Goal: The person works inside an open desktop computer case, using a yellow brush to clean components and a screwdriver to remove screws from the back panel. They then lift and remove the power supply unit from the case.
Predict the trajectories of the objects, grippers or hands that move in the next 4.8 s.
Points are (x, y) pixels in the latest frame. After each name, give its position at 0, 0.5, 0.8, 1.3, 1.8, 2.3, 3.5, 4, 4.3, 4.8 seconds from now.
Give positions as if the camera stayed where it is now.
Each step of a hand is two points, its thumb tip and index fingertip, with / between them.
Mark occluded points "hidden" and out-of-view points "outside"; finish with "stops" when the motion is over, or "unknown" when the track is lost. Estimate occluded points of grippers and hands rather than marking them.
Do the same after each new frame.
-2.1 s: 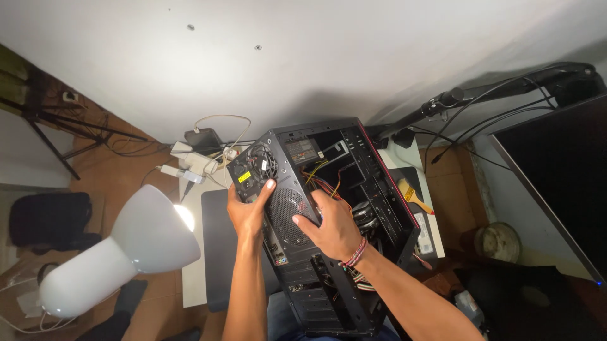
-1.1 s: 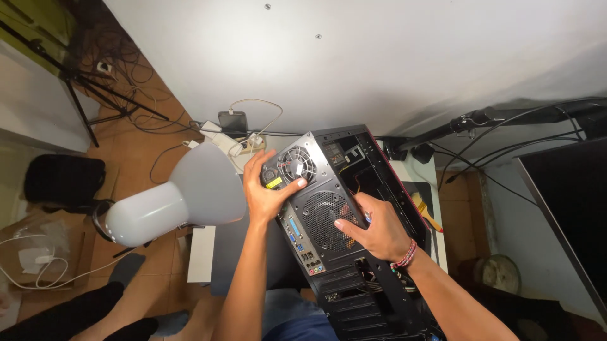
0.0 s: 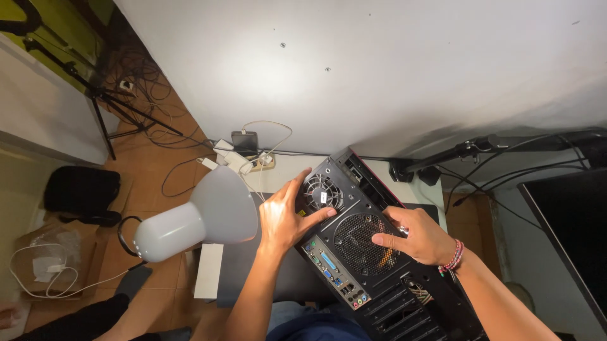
blue-handled screwdriver: (402, 229) (395, 199) (366, 197) (338, 210) (322, 203) (324, 205) (329, 208) (335, 210) (333, 212) (332, 214)
left hand: (336, 209)/(308, 169) (334, 212)/(305, 168) (333, 213)/(304, 168) (341, 218)/(330, 206) (328, 211)/(319, 198) (327, 209)/(322, 195) (339, 207)/(334, 195) (346, 206)/(337, 197) (334, 207)/(333, 197) (335, 218)/(322, 180)
right hand: (374, 240)/(375, 227) (390, 204)/(378, 185) (372, 192)/(361, 166) (350, 201)/(357, 198) (347, 208)/(339, 195) (341, 204)/(340, 193) (348, 201)/(346, 190) (346, 219)/(349, 190) (331, 217)/(338, 195) (332, 219)/(330, 202)

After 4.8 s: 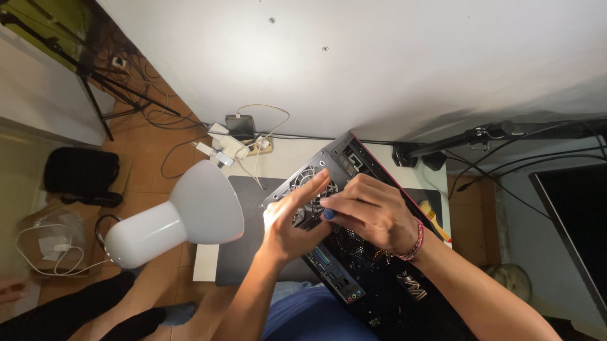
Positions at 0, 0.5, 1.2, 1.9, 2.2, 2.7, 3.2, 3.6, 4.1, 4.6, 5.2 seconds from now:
blue-handled screwdriver: (328, 214) (335, 213) (334, 206) (334, 208) (334, 211) (336, 219) (342, 217) (331, 215) (337, 209) (331, 211) (325, 204)
left hand: (331, 217)/(318, 177) (341, 213)/(335, 199) (349, 204)/(323, 203) (346, 205)/(342, 194) (347, 205)/(334, 198) (338, 219)/(343, 207) (352, 220)/(338, 205) (341, 212)/(336, 206) (341, 216)/(335, 190) (343, 211)/(331, 202) (338, 203)/(316, 200)
right hand: (329, 219)/(326, 202) (341, 225)/(352, 194) (339, 216)/(346, 189) (343, 205)/(344, 182) (336, 204)/(343, 190) (346, 204)/(342, 198) (345, 204)/(349, 198) (342, 202)/(336, 186) (344, 204)/(344, 196) (339, 206)/(339, 188) (341, 192)/(338, 156)

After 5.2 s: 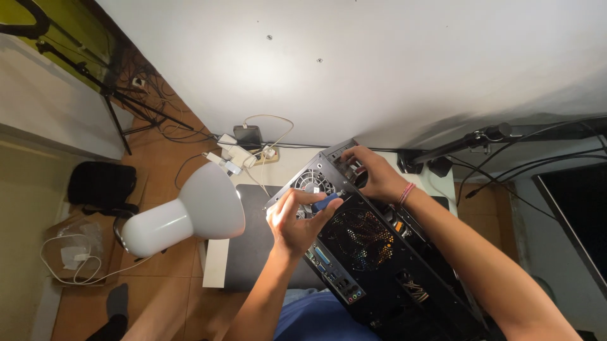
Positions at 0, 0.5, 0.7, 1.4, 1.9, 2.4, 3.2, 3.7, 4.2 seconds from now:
blue-handled screwdriver: (327, 202) (318, 202) (315, 196) (338, 192) (335, 197) (331, 197) (337, 203) (332, 211) hidden
left hand: (339, 201)/(319, 198) (333, 194)/(312, 199) (328, 188)/(313, 186) (334, 206)/(337, 196) (345, 195)/(336, 198) (348, 189)/(328, 180) (344, 208)/(332, 202) (340, 214)/(336, 203) (345, 221)/(343, 199)
right hand: (345, 193)/(342, 159) (339, 202)/(345, 157) (339, 199)/(343, 155) (354, 193)/(344, 157) (367, 185)/(364, 158) (344, 197)/(343, 191) (337, 204)/(341, 188) (341, 206)/(336, 193) (344, 204)/(340, 196)

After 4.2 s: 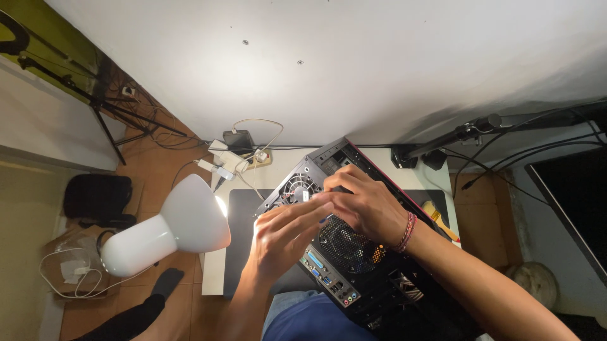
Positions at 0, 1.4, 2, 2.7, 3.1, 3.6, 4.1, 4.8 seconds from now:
blue-handled screwdriver: hidden (311, 208) (305, 210) (296, 205) (304, 204) (309, 205) (313, 216) (317, 198)
small screw: hidden hidden hidden (344, 186) (340, 191) (342, 200) (336, 205) (431, 156)
left hand: (331, 226)/(326, 204) (327, 205)/(315, 196) (323, 206)/(311, 197) (308, 202)/(300, 193) (317, 202)/(311, 193) (322, 202)/(317, 197) (327, 215)/(320, 209) (307, 204)/(322, 193)
right hand: (332, 206)/(327, 199) (340, 210)/(327, 188) (334, 202)/(333, 195) (351, 185)/(346, 182) (348, 196)/(345, 188) (350, 207)/(348, 199) (344, 208)/(342, 201) (437, 161)/(433, 155)

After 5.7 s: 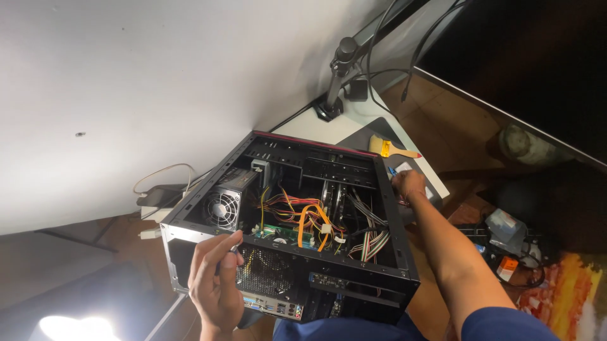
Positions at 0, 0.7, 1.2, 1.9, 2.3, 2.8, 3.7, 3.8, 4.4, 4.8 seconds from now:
black open computer case: (299, 227) (299, 227) (299, 227) (299, 227) (299, 227) (290, 244) (287, 244) (282, 238) (276, 226) (285, 218)
blue-handled screwdriver: (234, 247) (234, 244) (219, 250) (213, 260) (272, 206) (329, 154) hidden hidden hidden hidden
left hand: (231, 251)/(236, 235) (229, 249)/(235, 230) (215, 255)/(221, 235) (219, 255)/(192, 246) (203, 293)/(157, 298) (202, 265)/(191, 261) (161, 304)/(184, 280) (163, 299)/(185, 276) (164, 277)/(184, 256) (175, 251)/(194, 237)
right hand: (395, 181)/(395, 180) (401, 184)/(402, 182) (394, 179)/(401, 175) (216, 227)/(199, 229) (264, 172)/(253, 180) (319, 162)/(321, 146) (315, 163)/(322, 148) (317, 161)/(326, 147) (321, 167)/(331, 150) (328, 167)/(341, 153)

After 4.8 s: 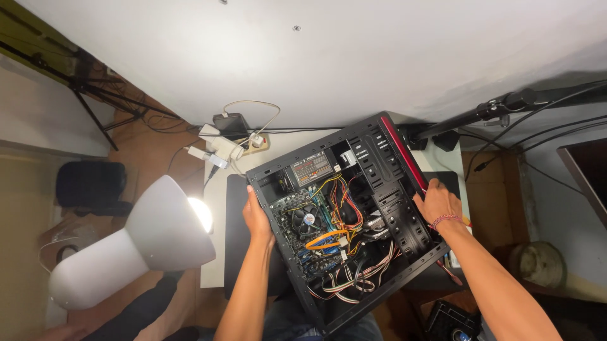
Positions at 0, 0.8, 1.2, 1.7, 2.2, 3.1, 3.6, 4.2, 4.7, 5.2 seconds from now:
power supply unit: (308, 170) (308, 170) (308, 170) (308, 170) (311, 162) (309, 165) (309, 176) (311, 184) (310, 199) (308, 203)
left hand: (249, 189)/(268, 186) (251, 171)/(264, 185) (251, 170)/(265, 184) (250, 180)/(247, 177) (297, 180)/(285, 165) (297, 167)/(280, 161) (292, 177)/(280, 179) (296, 188)/(273, 193) (302, 222)/(281, 203) (302, 234)/(270, 202)
right hand: (416, 196)/(434, 191) (415, 196)/(436, 192) (414, 198)/(435, 194) (410, 198)/(433, 190) (335, 166)/(339, 154) (319, 166)/(330, 153) (327, 167)/(335, 174) (341, 161)/(342, 173) (368, 177)/(360, 183) (399, 186)/(398, 174)

